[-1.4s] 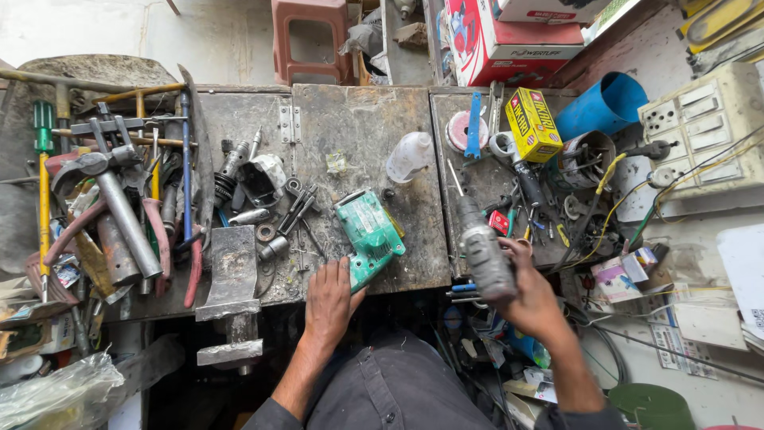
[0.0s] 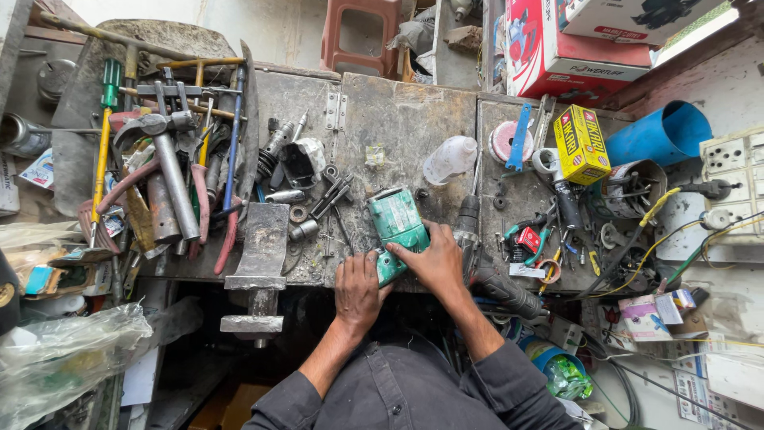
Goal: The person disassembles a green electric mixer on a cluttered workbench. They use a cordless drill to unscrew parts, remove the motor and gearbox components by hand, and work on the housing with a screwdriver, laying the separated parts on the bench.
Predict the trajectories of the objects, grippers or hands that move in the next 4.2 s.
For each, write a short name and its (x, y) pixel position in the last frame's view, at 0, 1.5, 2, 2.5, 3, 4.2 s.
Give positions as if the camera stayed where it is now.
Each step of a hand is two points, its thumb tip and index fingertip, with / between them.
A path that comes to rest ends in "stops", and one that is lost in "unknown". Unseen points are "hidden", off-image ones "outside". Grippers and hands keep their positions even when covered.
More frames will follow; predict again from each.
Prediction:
green plastic handle cover: (394, 257) (353, 220) (371, 152) (376, 143) (371, 140) (361, 144)
left hand: (392, 282)/(374, 247) (362, 249)/(330, 221) (388, 173)/(353, 146) (388, 159)/(359, 128) (374, 145)/(352, 117) (380, 242)/(372, 210)
right hand: (385, 245)/(423, 216) (441, 273)/(450, 246) (421, 249)/(431, 237) (415, 241)/(428, 234) (409, 237)/(419, 231) (407, 234)/(417, 236)

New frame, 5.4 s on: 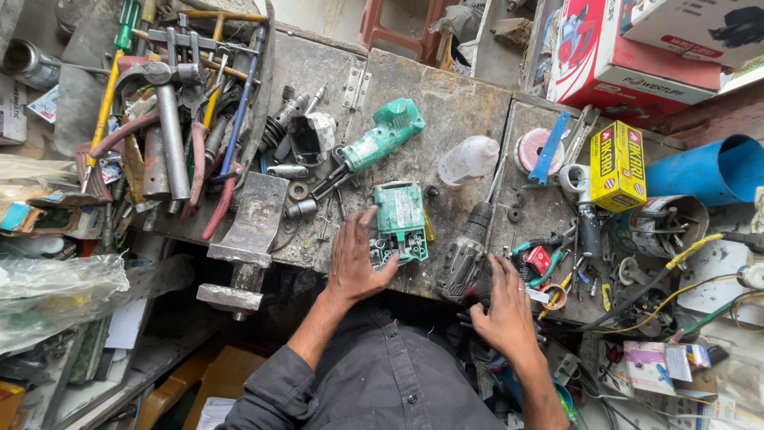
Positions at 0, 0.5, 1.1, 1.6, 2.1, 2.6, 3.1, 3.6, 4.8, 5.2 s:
grey cordless drill: (464, 260) (442, 247) (591, 323) (514, 308) (406, 265) (349, 239) (357, 276) (452, 288) (412, 295) (323, 274)
left hand: (397, 255)/(372, 201) (426, 264)/(386, 189) (438, 254)/(390, 188) (434, 242)/(388, 187) (430, 247)/(387, 190) (432, 246)/(388, 188) (417, 252)/(423, 236) (422, 249)/(425, 228) (374, 232)/(373, 221) (397, 256)/(377, 234)
right hand: (478, 302)/(493, 251) (478, 302)/(495, 251) (604, 383)/(620, 318) (604, 376)/(591, 286) (573, 347)/(529, 255) (546, 316)/(505, 237) (554, 326)/(519, 247) (589, 345)/(545, 268) (575, 358)/(528, 263) (547, 340)/(494, 251)

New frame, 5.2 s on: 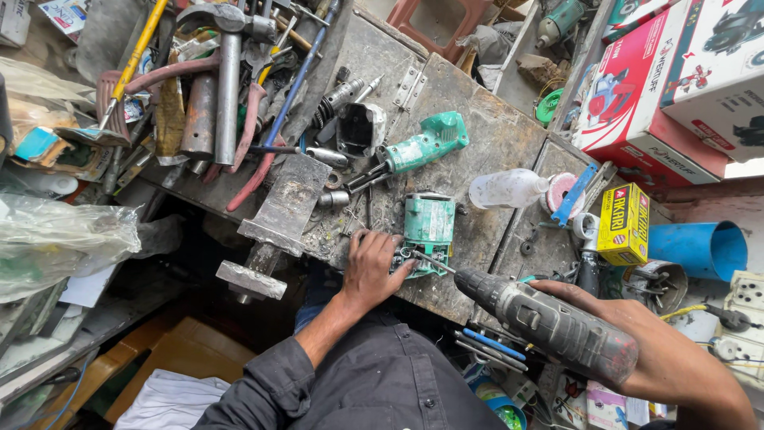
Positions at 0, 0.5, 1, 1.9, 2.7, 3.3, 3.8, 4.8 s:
grey cordless drill: (552, 322) (507, 296) (531, 299) (588, 360) (589, 360) (562, 321) (494, 284) (512, 279)
left hand: (419, 260)/(403, 234) (419, 259)/(403, 237) (416, 259)/(408, 238) (417, 256)/(407, 244) (390, 222)/(389, 208) (399, 266)/(401, 249) (404, 258)/(403, 250) (411, 257)/(409, 249)
right hand: (574, 376)/(532, 281) (541, 330)/(505, 253) (558, 328)/(520, 256) (604, 407)/(585, 320) (540, 375)/(567, 345) (513, 338)/(568, 320) (481, 311)/(509, 273) (415, 269)/(420, 251)

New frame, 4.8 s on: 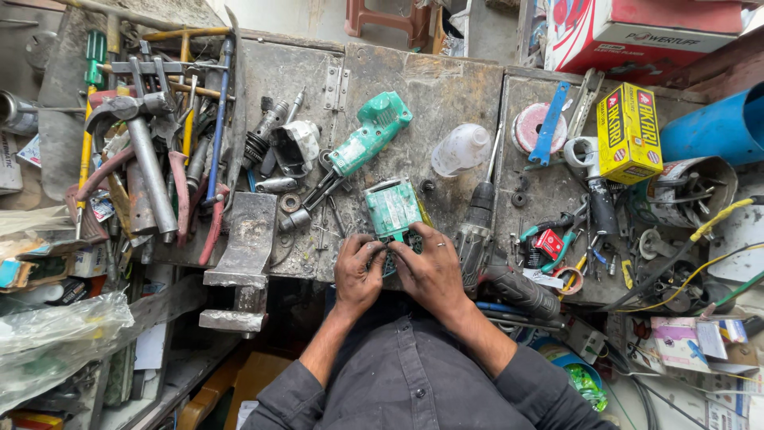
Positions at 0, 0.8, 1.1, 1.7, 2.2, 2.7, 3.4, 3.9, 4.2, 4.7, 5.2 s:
left hand: (387, 249)/(383, 242) (378, 264)/(382, 242) (379, 263)/(383, 243) (386, 261)/(386, 250) (378, 253)/(374, 241) (376, 257)/(372, 244) (376, 260)/(374, 248) (390, 265)/(376, 232) (412, 262)/(367, 212) (414, 261)/(368, 211) (412, 263)/(372, 217)
right hand: (395, 258)/(391, 240) (389, 262)/(385, 247) (387, 259)/(385, 246) (395, 254)/(390, 244) (417, 234)/(409, 222) (391, 240)/(390, 224) (455, 246)/(456, 235) (419, 254)/(425, 242) (417, 248)/(423, 243) (422, 242)/(425, 238) (429, 243)/(433, 240)

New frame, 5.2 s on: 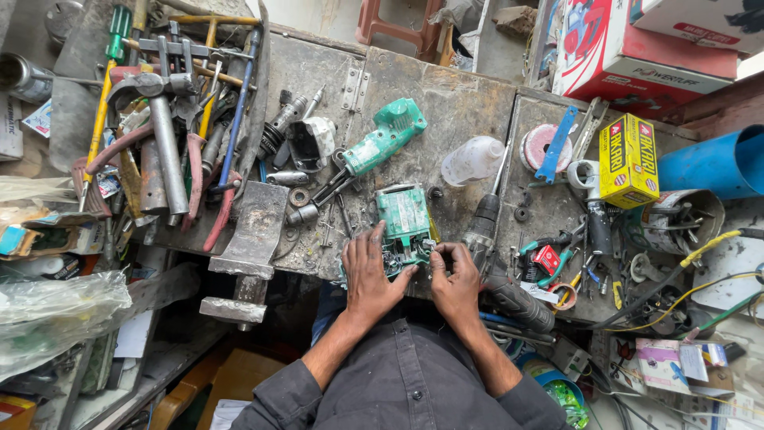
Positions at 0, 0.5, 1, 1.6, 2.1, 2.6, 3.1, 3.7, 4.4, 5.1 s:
green motor housing: (403, 222) (402, 215) (400, 211) (402, 227) (402, 219) (401, 214) (402, 224) (402, 222) (381, 203) (395, 203)
left hand: (414, 268)/(380, 219) (413, 257)/(410, 247) (411, 254)/(408, 242) (363, 231)/(353, 221) (413, 257)/(409, 241) (434, 264)/(428, 253) (378, 250)/(371, 239) (423, 220)/(364, 177) (407, 203)/(350, 177) (417, 224)/(375, 181)
right hand: (433, 249)/(436, 247) (436, 250)/(440, 250) (433, 250)/(438, 253) (451, 242)/(454, 230) (440, 253)/(444, 239) (440, 260)/(444, 244) (438, 256)/(442, 247) (440, 257)/(446, 242) (401, 245)/(415, 208) (431, 243)/(442, 218)

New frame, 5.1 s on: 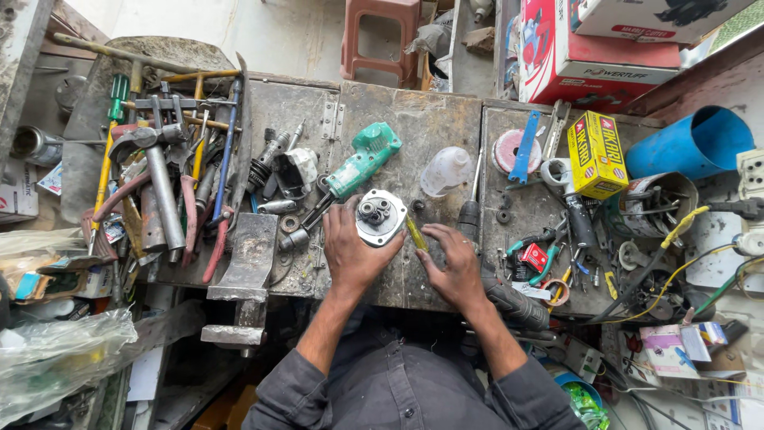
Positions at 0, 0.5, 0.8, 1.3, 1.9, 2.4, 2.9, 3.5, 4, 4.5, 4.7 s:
small yellow screwdriver: (414, 231) (414, 231) (414, 231) (414, 231) (421, 238) (428, 251) (423, 247) (417, 245) (418, 241) (417, 241) (413, 236)
left hand: (401, 236)/(357, 199) (407, 238)/(364, 200) (406, 238)/(363, 200) (410, 239)/(365, 200) (414, 236)/(366, 195) (416, 243)/(369, 195) (416, 241)/(369, 196) (415, 241)/(372, 196) (413, 243)/(364, 193) (414, 244)/(375, 199) (411, 244)/(372, 200)
right hand: (418, 252)/(425, 227) (522, 265)/(530, 253) (568, 257)/(576, 249) (538, 249)/(541, 241) (419, 239)/(425, 221) (429, 258)/(431, 244) (427, 257)/(429, 244) (428, 254)/(419, 257) (424, 247)/(419, 248) (425, 243)/(420, 259) (420, 243)/(420, 264)

